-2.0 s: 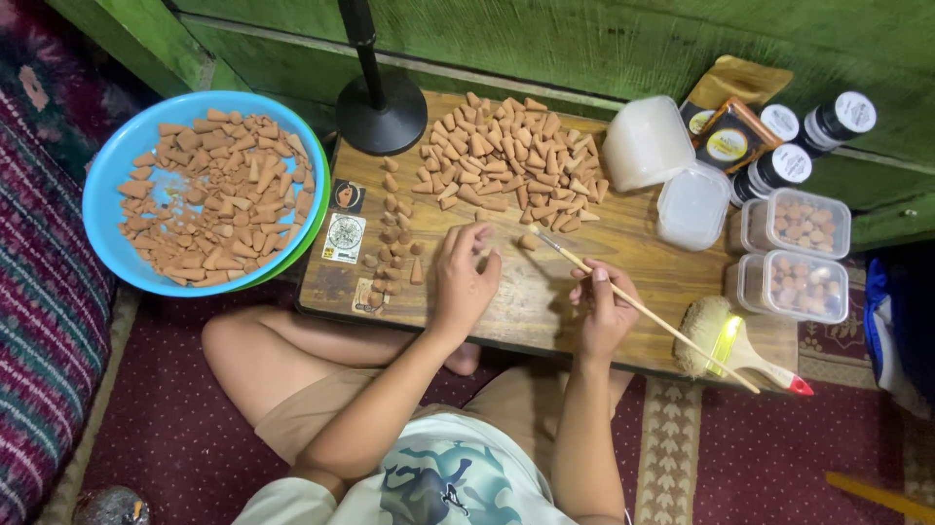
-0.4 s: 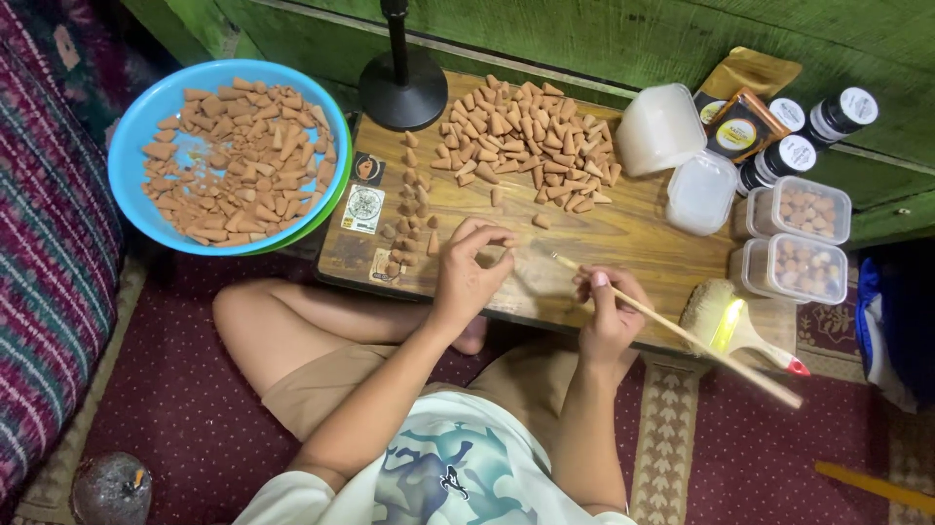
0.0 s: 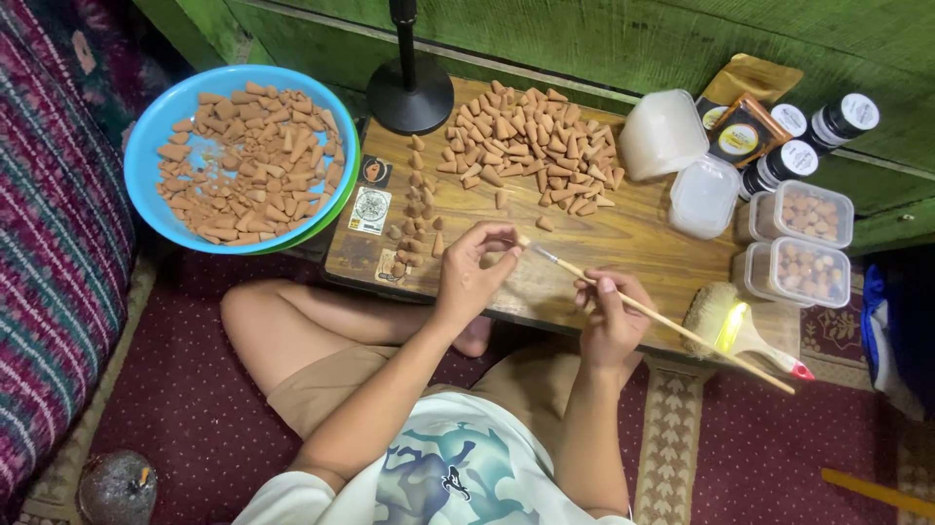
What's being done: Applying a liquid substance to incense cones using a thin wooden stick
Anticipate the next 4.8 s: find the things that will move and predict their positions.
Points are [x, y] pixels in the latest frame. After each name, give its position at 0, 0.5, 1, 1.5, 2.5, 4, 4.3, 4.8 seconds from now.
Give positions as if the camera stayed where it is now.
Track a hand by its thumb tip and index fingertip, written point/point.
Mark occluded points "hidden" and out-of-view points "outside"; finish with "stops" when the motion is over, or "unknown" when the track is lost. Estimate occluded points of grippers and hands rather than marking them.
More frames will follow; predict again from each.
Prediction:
thin wooden paintbrush: [657, 316] [683, 334] [679, 329] [670, 332] [680, 320] [675, 319] [666, 305] [658, 292]

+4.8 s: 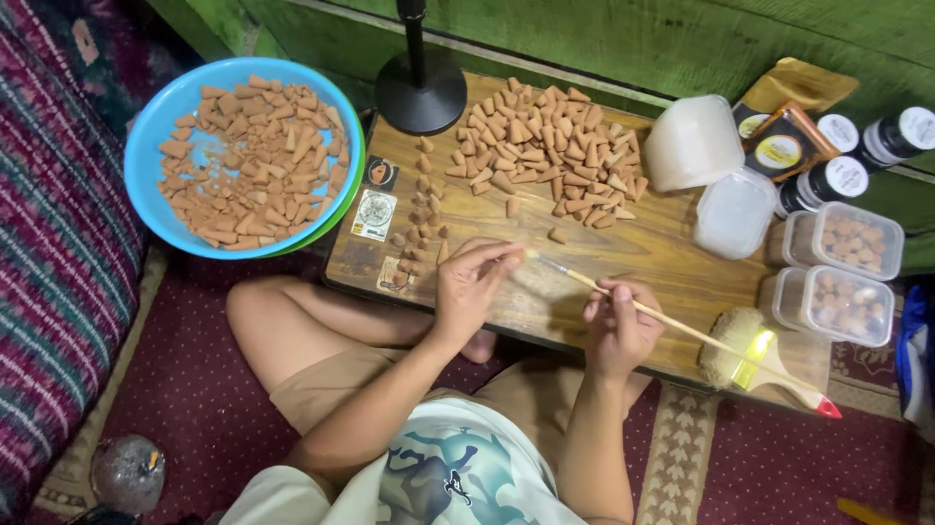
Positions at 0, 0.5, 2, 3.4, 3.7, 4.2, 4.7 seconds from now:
thin wooden paintbrush: [675, 324] [626, 300] [635, 288] [711, 336] [702, 341] [690, 357] [698, 343]
brown incense cone: [519, 255] [417, 248] [424, 205] hidden hidden hidden hidden
left hand: [524, 262]/[522, 247] [416, 254]/[417, 242] [431, 211]/[431, 194] [551, 223]/[548, 208] [543, 271]/[538, 257] [529, 273]/[526, 257] [548, 268]/[550, 244]
right hand: [623, 287]/[606, 283] [571, 269]/[554, 265] [584, 256]/[567, 253] [666, 289]/[649, 279] [642, 294]/[626, 286] [633, 298]/[616, 292] [657, 303]/[636, 297]

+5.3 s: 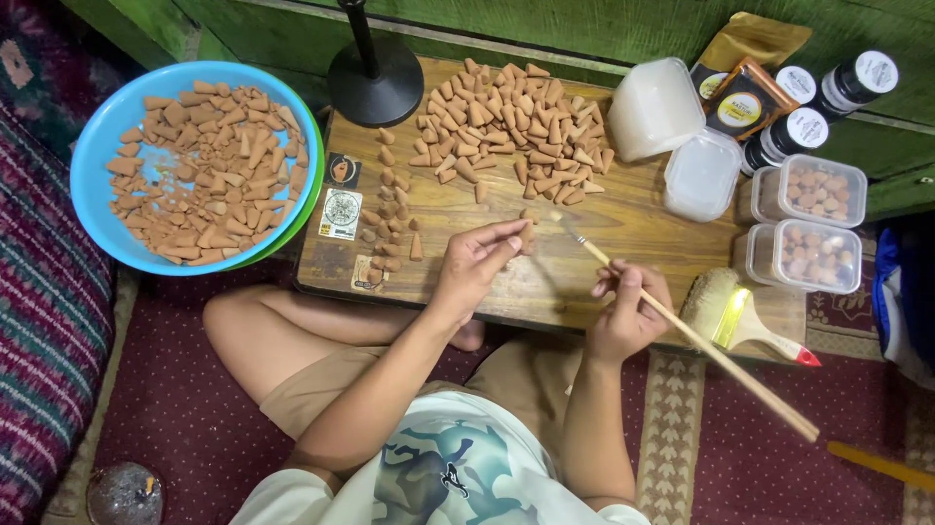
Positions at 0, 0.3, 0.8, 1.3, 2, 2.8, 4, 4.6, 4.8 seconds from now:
thin wooden paintbrush: [682, 327] [668, 301] [678, 335] [672, 331] [673, 316] [652, 311] [689, 318] [664, 305] [675, 312]
brown incense cone: [526, 233] [522, 231] [521, 230] [513, 231] [512, 225] [489, 244] [507, 245] stops
left hand: [521, 239]/[528, 218] [521, 239]/[526, 215] [522, 239]/[523, 216] [515, 248]/[511, 226] [510, 232]/[513, 211] [484, 236]/[493, 222] [510, 246]/[509, 228] stops
right hand: [634, 270]/[618, 265] [637, 269]/[618, 265] [617, 269]/[604, 267] [616, 267]/[600, 266] [612, 280]/[594, 281] [614, 276]/[595, 272] [614, 264]/[600, 269] [645, 280]/[620, 278] [637, 278]/[616, 274]

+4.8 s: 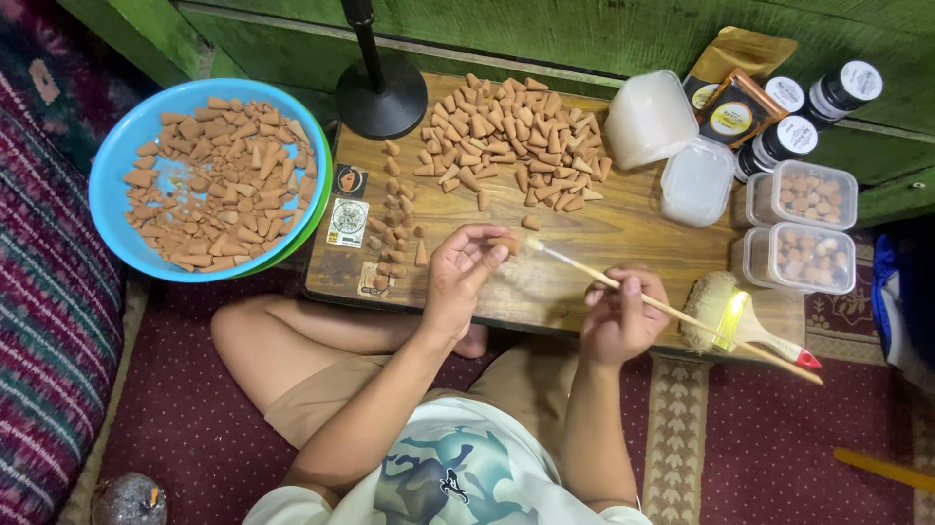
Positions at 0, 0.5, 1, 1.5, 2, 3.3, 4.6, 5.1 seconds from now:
thin wooden paintbrush: [673, 312] [666, 299] [673, 298] [662, 298] [657, 300] [584, 212] [571, 192] [648, 239]
brown incense cone: [507, 244] [506, 246] [503, 247] [497, 246] [497, 247] [398, 217] hidden hidden
left hand: [507, 245]/[505, 228] [507, 245]/[506, 230] [505, 247]/[502, 234] [500, 245]/[496, 232] [503, 250]/[488, 225] [401, 223]/[399, 215] [381, 208]/[375, 190] [476, 212]/[477, 195]
right hand: [636, 279]/[616, 276] [632, 270]/[610, 275] [627, 262]/[605, 269] [626, 270]/[607, 275] [628, 271]/[606, 275] [521, 189]/[511, 203] [514, 173]/[502, 186] [612, 206]/[592, 210]

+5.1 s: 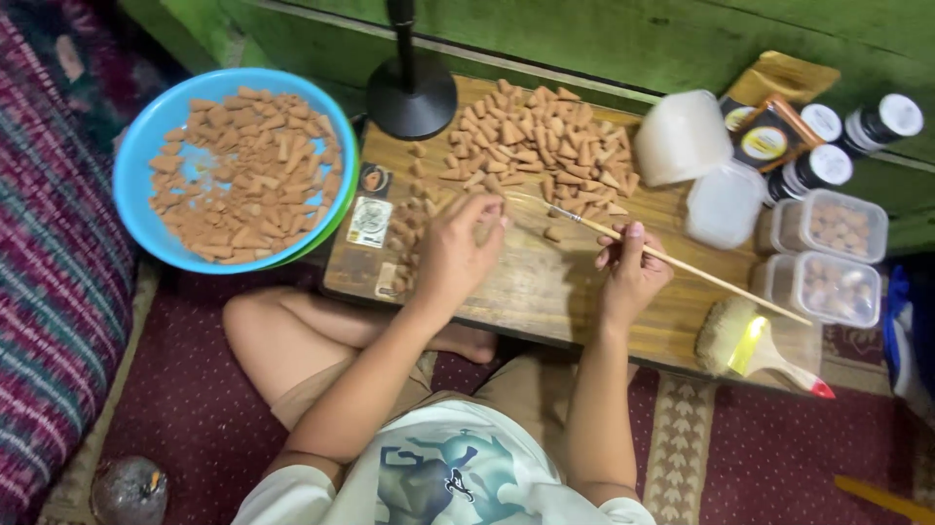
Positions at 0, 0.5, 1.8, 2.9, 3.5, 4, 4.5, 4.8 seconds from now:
thin wooden paintbrush: [672, 261] [722, 293] [717, 363] [700, 353] [702, 362] [700, 353] [705, 348] [696, 335]
left hand: [502, 224]/[504, 207] [567, 227]/[570, 209] [532, 281]/[536, 275] [536, 276]/[535, 257] [529, 264]/[526, 249] [531, 267]/[522, 254] [533, 269]/[525, 255] [547, 288]/[541, 269]
right hand: [638, 225]/[616, 228] [687, 251]/[666, 252] [665, 301]/[639, 305] [648, 295]/[628, 298] [641, 303]/[623, 308] [633, 306]/[614, 317] [629, 303]/[608, 314] [660, 300]/[628, 300]

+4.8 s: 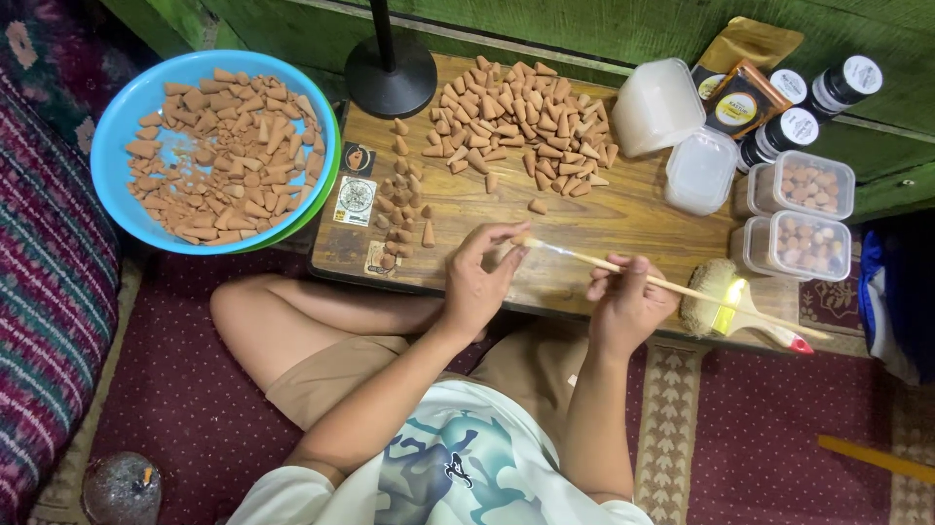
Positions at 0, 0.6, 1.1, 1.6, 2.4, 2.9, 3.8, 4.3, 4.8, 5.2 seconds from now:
thin wooden paintbrush: [676, 289] [694, 306] [681, 291] [681, 289] [683, 306] [676, 295] [665, 284] [675, 295] [663, 287] [653, 279]
brown incense cone: [520, 238] [526, 239] [530, 240] [529, 244] [500, 248] [497, 249] [496, 246] [503, 248] [501, 248] [500, 239]
left hand: [530, 249]/[524, 230] [529, 248]/[527, 236] [530, 247]/[531, 234] [529, 247]/[529, 237] [499, 254]/[500, 245] [497, 251]/[498, 242] [499, 248]/[498, 237] [504, 253]/[505, 240] [502, 254]/[503, 241] [500, 245]/[496, 229]
right hand: [641, 257]/[611, 260] [648, 258]/[622, 262] [661, 265]/[634, 267] [642, 257]/[622, 264] [620, 250]/[600, 258] [619, 247]/[599, 251] [615, 245]/[593, 251] [618, 248]/[599, 252] [623, 251]/[608, 258] [630, 259]/[614, 263]

